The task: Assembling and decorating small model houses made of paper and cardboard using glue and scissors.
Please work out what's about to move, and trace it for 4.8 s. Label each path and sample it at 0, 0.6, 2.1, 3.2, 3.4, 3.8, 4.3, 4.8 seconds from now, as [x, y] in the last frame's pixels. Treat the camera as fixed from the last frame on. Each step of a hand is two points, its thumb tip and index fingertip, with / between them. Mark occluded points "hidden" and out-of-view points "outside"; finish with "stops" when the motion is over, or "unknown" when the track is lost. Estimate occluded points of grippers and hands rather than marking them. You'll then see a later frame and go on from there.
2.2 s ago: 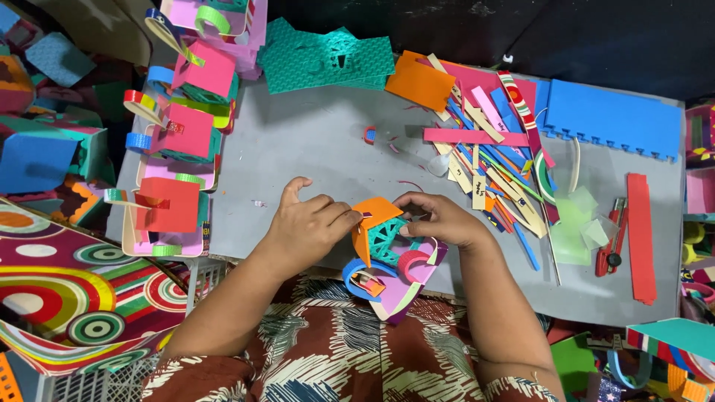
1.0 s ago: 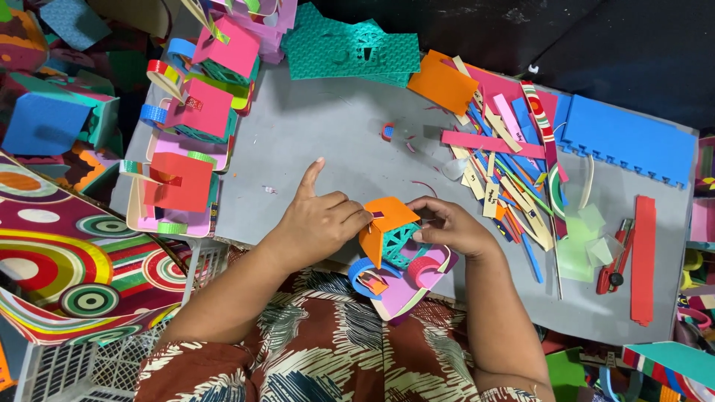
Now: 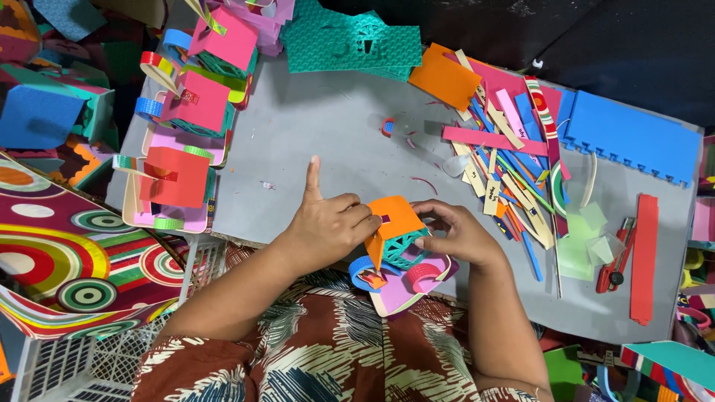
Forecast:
orange-roofed model house: [399, 251] [381, 209] [381, 208] [365, 159] [360, 159] [355, 180] [360, 180] [364, 185]
left hand: [376, 216]/[373, 217] [376, 183]/[389, 195] [367, 199]/[380, 200] [368, 169]/[359, 134] [370, 168]/[352, 136] [343, 160]/[337, 137] [353, 169]/[352, 133] [371, 146]/[352, 140]
right hand: [417, 244]/[414, 215] [389, 226]/[414, 184] [399, 201]/[388, 202] [421, 164]/[418, 153] [391, 158]/[388, 147] [355, 158]/[362, 149] [362, 160]/[363, 153] [364, 158]/[364, 148]

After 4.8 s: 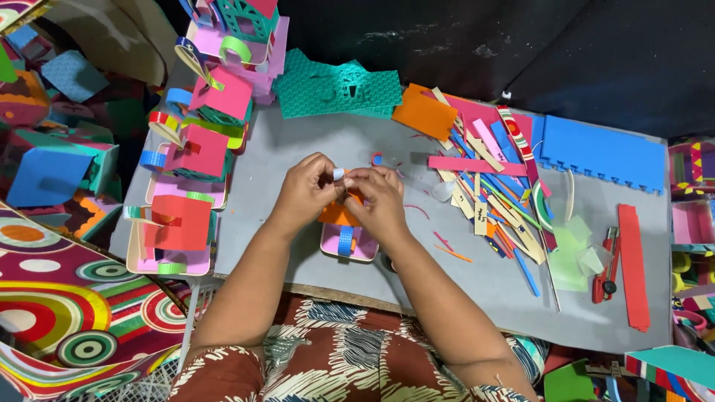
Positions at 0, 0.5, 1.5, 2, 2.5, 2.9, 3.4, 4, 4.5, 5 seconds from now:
orange-roofed model house: [346, 220] [346, 221] [342, 210] [342, 212] [341, 212] [341, 211] [339, 199] [330, 172] [338, 167] [334, 159]
left hand: [349, 184]/[332, 180] [349, 171]/[347, 169] [332, 192]/[335, 187] [328, 191]/[335, 185] [338, 202]/[343, 184] [334, 204]/[337, 181] [329, 170]/[329, 156] [328, 136]/[332, 112] [289, 149]/[282, 121] [308, 195]/[293, 178]
right hand: [345, 196]/[344, 187] [343, 197]/[345, 190] [402, 218]/[401, 204] [391, 225]/[386, 216] [390, 225]/[384, 219] [392, 224]/[385, 220] [393, 224]/[386, 219] [394, 224]/[388, 221] [395, 222]/[390, 215] [375, 113]/[376, 103]

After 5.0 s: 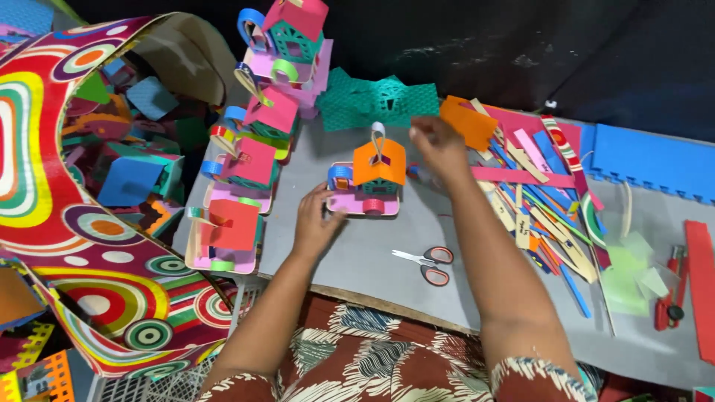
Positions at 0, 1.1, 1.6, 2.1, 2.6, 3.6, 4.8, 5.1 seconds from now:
orange-roofed model house: [372, 178] [370, 171] [367, 108] [376, 78] [374, 77] [380, 125] [375, 73] [382, 91]
teal wall cutout with window and heart: [385, 104] [498, 45] [526, 256] [526, 257] [525, 259] [515, 261] stops
left hand: [346, 211]/[333, 195] [344, 209]/[334, 205] [339, 160]/[331, 152] [344, 117]/[335, 101] [346, 122]/[344, 109] [350, 160]/[345, 158] [350, 112]/[346, 106] [353, 133]/[347, 128]
right hand: [412, 133]/[413, 124] [500, 96]/[512, 84] [523, 275]/[523, 260] [523, 274]/[516, 257] [522, 277]/[519, 256] [515, 281]/[517, 261] stops

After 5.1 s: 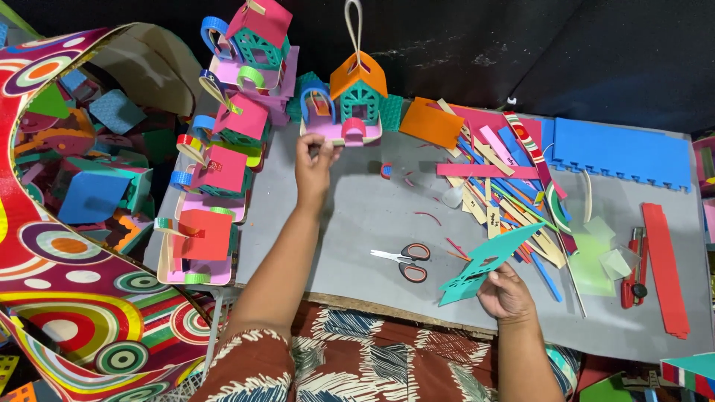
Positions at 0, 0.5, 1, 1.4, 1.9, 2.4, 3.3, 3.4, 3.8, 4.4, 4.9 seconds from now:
orange-roofed model house: [352, 100] [364, 129] [350, 81] [347, 78] [345, 87] stops
teal wall cutout with window and heart: [489, 260] [492, 260] [494, 258] [493, 258] [491, 253] [488, 246] stops
red-roofed model house: [201, 241] [201, 241] [201, 241] [201, 241] [201, 241] [201, 241] [254, 224] [248, 228] [207, 246] [207, 254] [207, 254]
left hand: [327, 143]/[321, 138] [334, 176]/[326, 176] [331, 115]/[325, 114] [327, 113]/[321, 108] [368, 201]/[370, 181] [300, 239]/[287, 221] [211, 200]/[201, 194] [209, 203]/[198, 195] [177, 236]/[181, 217] [152, 213]/[166, 174] [187, 177]/[188, 160]

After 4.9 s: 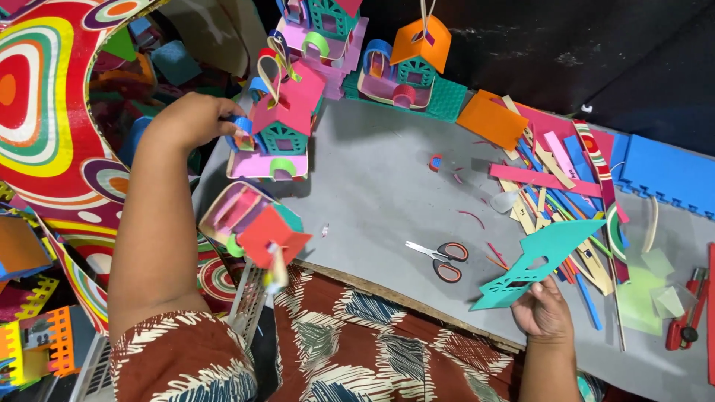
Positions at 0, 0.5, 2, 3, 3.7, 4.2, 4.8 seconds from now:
teal wall cutout with window and heart: [535, 261] [537, 268] [529, 265] [525, 274] [429, 218] [392, 210] [441, 248]
red-roofed model house: [257, 229] [257, 229] [258, 236] [253, 215] stops
pink-roofed model house: [276, 132] [271, 170] [272, 150] stops
scissors with red and black handles: [441, 258] [441, 258] [441, 258] [441, 258] [441, 258] [455, 271] [534, 288]
left hand: [235, 136]/[238, 119] [225, 169]/[240, 152] [207, 241]/[210, 231] [370, 267]/[367, 241] [374, 170]/[374, 153] [391, 139]/[389, 125] [437, 234]/[449, 211]
right hand: [535, 290]/[531, 270] [536, 294]/[534, 274] [530, 291]/[525, 271] [527, 300]/[524, 283] [501, 290]/[505, 268] [450, 285]/[454, 263] [525, 294]/[534, 277]

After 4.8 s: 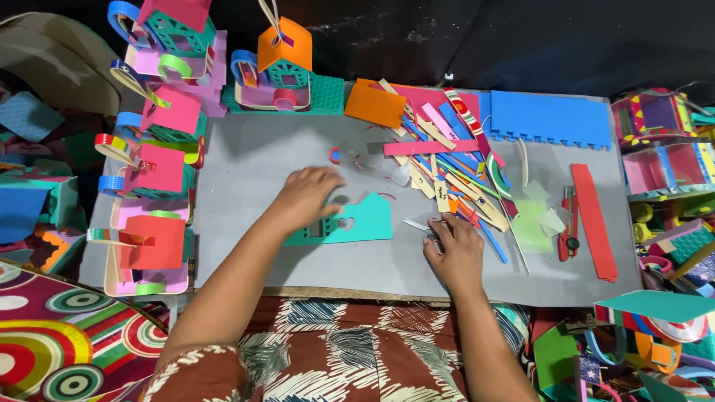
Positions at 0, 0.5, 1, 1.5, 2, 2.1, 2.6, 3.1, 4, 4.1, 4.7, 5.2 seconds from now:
teal wall cutout with window and heart: [341, 222] [335, 216] [320, 196] [347, 202] [351, 209] stops
scissors with red and black handles: [431, 231] [448, 230] stops
small translucent plastic square: [551, 222] [551, 222] [551, 222] [551, 222] [551, 222] [551, 222] [551, 222] [553, 215] [473, 221] [432, 231] [367, 246] [363, 251]
small translucent plastic square: hidden hidden hidden hidden hidden hidden hidden [555, 217] [474, 222] [434, 232] [433, 234] [544, 211]
left hand: [336, 210]/[341, 185] [305, 243]/[299, 196] [291, 234]/[263, 188] [317, 233]/[308, 186] [327, 229]/[332, 191] [326, 228]/[330, 191] [327, 230]/[328, 194] [327, 232]/[329, 195] [340, 225]/[340, 208] [361, 238]/[364, 225] [360, 243]/[358, 244] [354, 246]/[353, 251]
right hand: [427, 238]/[430, 221] [393, 205]/[383, 196] [397, 200]/[392, 196] [409, 210]/[409, 202] [546, 212]/[559, 201] [537, 205]/[547, 193] [562, 191]/[566, 184] [560, 218]/[568, 212] [489, 220]/[491, 217] [446, 227]/[448, 221] [443, 226]/[453, 219] [552, 213]/[567, 209]

